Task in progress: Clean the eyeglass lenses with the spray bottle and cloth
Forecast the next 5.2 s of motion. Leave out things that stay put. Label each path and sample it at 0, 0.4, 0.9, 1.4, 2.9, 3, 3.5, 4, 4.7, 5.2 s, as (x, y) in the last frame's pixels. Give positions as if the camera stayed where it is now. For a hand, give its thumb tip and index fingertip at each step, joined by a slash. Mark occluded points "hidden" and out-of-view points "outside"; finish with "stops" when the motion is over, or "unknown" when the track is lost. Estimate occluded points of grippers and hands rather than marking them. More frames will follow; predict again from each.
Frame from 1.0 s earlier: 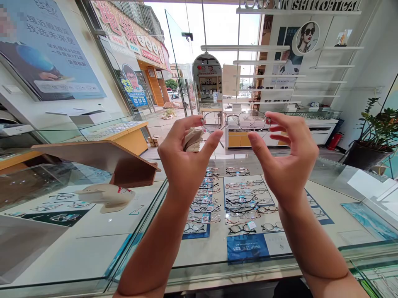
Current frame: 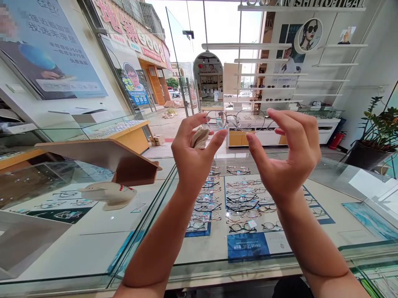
thin metal-rimmed eyeglasses: (236, 120) (233, 121) (226, 119) (227, 121) (230, 123) (230, 123) (229, 124) (227, 126) (231, 128) (245, 122)
beige cleaning cloth: (200, 137) (198, 137) (193, 143) hidden (198, 142) (198, 142) (196, 143) (197, 144) (221, 181) (214, 187)
left hand: (226, 132)/(209, 117) (226, 130)/(206, 116) (219, 131)/(189, 114) unknown
right hand: (253, 135)/(262, 112) (249, 139)/(258, 113) (266, 129)/(258, 113) (266, 125)/(258, 118) (269, 125)/(264, 119) (269, 124)/(263, 118) (265, 124)/(260, 121) (266, 123)/(258, 122) (238, 142)/(235, 139) (247, 143)/(246, 143)

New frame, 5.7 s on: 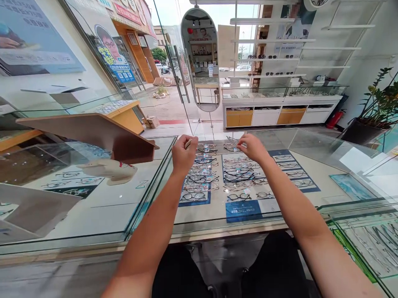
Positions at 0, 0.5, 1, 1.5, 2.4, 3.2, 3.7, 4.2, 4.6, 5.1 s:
black-rimmed eyeglasses: (232, 148) (232, 148) (232, 148) (228, 148) (224, 145) (208, 149) (207, 150) (212, 151) (215, 151) (218, 147)
beige cleaning cloth: (188, 144) (193, 148) (194, 148) (197, 149) (202, 150) (207, 154) (207, 153) (207, 154) (201, 150) (193, 147)
left hand: (196, 139)/(195, 146) (201, 142)/(199, 149) (202, 142)/(199, 149) (204, 144)/(200, 151) (207, 146)/(203, 153) (218, 150)/(218, 151) (217, 151)/(216, 153) (221, 154)/(217, 154) (207, 146)/(209, 147) (200, 142)/(198, 139)
right hand: (238, 146)/(237, 148) (238, 152)/(237, 156) (240, 154)/(238, 160) (240, 147)/(238, 147) (236, 143)/(235, 143) (225, 151)/(220, 152) (224, 154)/(218, 154) (222, 151)/(223, 154) (225, 153)/(229, 155) (230, 145)/(233, 149)

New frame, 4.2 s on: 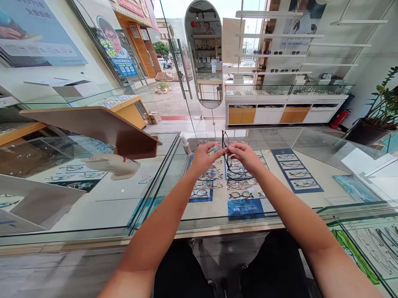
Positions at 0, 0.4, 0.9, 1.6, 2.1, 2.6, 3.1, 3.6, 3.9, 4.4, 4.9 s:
black-rimmed eyeglasses: (226, 148) (228, 148) (232, 144) (231, 142) (236, 138) (252, 132) (260, 124) (259, 126) (253, 130) (235, 141) (226, 145)
beige cleaning cloth: (212, 151) (206, 146) (198, 143) (223, 156) (220, 155) (209, 149) (205, 152) (200, 156) (197, 157) (210, 169) hidden
small white spray bottle: (186, 146) (186, 146) (186, 146) (186, 146) (186, 146) (186, 146) (182, 140) (179, 137) (186, 134) (204, 147) (213, 149)
left hand: (226, 151)/(222, 151) (213, 142)/(214, 143) (206, 138)/(204, 135) (227, 154)/(229, 151) (227, 153)/(227, 151) (218, 145)/(213, 137) (190, 144)/(177, 140) (188, 141)/(185, 143) (201, 143)/(196, 140) (194, 130)/(212, 156) (217, 144)/(214, 155)
right hand: (227, 148)/(228, 151) (231, 150)/(234, 152) (237, 143)/(239, 146) (236, 142)/(238, 147) (240, 138)/(241, 143) (255, 130)/(254, 133) (262, 127)/(262, 130) (259, 129)/(259, 132) (253, 133)/(255, 136) (235, 145)/(237, 149) (226, 153)/(228, 157)

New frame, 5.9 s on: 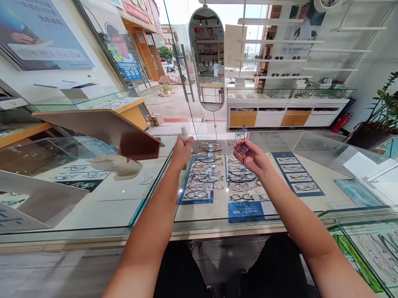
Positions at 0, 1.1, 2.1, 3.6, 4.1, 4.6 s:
black-rimmed eyeglasses: (241, 141) (243, 141) (243, 141) (232, 145) (234, 145) (241, 142)
beige cleaning cloth: hidden hidden (216, 162) (219, 161) (226, 167) (226, 165)
small white spray bottle: (185, 136) (187, 148) stops
left hand: (193, 137)/(189, 141) (171, 136)/(175, 145) (214, 146)/(219, 143) (225, 147)/(217, 151) (229, 149)/(230, 148) (227, 151)/(226, 149)
right hand: (243, 139)/(243, 142) (245, 139)/(245, 142) (246, 139)/(244, 142) (236, 150)/(235, 153) (238, 147)/(237, 150) (244, 142)/(242, 146)

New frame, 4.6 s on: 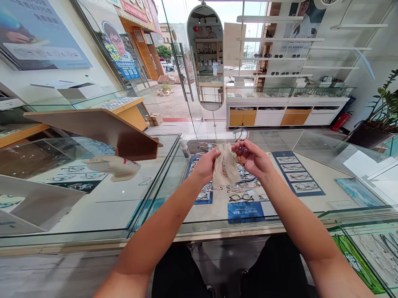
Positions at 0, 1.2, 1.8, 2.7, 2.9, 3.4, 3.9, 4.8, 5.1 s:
black-rimmed eyeglasses: (239, 142) (234, 144) (230, 145) (227, 148) (225, 154) stops
beige cleaning cloth: (225, 166) (228, 166) (226, 165) (219, 160) stops
left hand: (225, 151)/(225, 149) (236, 155)/(232, 154) (234, 154)/(234, 158) (214, 140)/(221, 147) (214, 140)/(221, 149) (224, 147)/(223, 151) (228, 151)/(224, 150) (223, 149)/(224, 146) (226, 151)/(225, 147)
right hand: (243, 142)/(240, 146) (234, 146)/(234, 149) (230, 149)/(231, 153) (231, 151)/(233, 154) (226, 156)/(230, 158) stops

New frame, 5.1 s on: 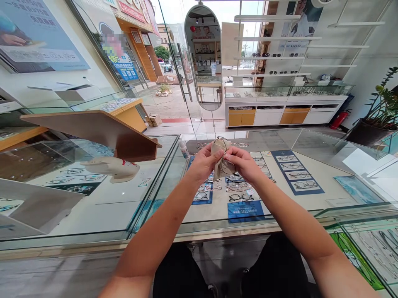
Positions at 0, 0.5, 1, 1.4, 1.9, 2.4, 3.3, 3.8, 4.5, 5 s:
black-rimmed eyeglasses: (223, 155) (222, 155) (221, 155) (220, 155) (220, 159) (222, 155) (226, 147) (230, 144) (227, 154) (231, 114)
beige cleaning cloth: (220, 158) (217, 159) (218, 158) (217, 158) (215, 162) (217, 158) (213, 156) (218, 161) (209, 154) (199, 120)
left hand: (225, 150)/(224, 147) (222, 147)/(222, 150) (222, 148)/(223, 151) (222, 149)/(222, 150) (221, 145)/(217, 153) (225, 153)/(224, 148) (203, 133)/(211, 139) (210, 137)/(218, 145) (231, 158)/(221, 142) (228, 124)/(209, 102)
right hand: (224, 155)/(228, 160) (223, 157)/(227, 161) (223, 156)/(227, 160) (222, 157)/(225, 161) (217, 161)/(223, 165) (223, 157)/(225, 160) (231, 148)/(234, 152) (235, 145)/(237, 149) (235, 153)/(238, 159) (251, 118)/(250, 114)

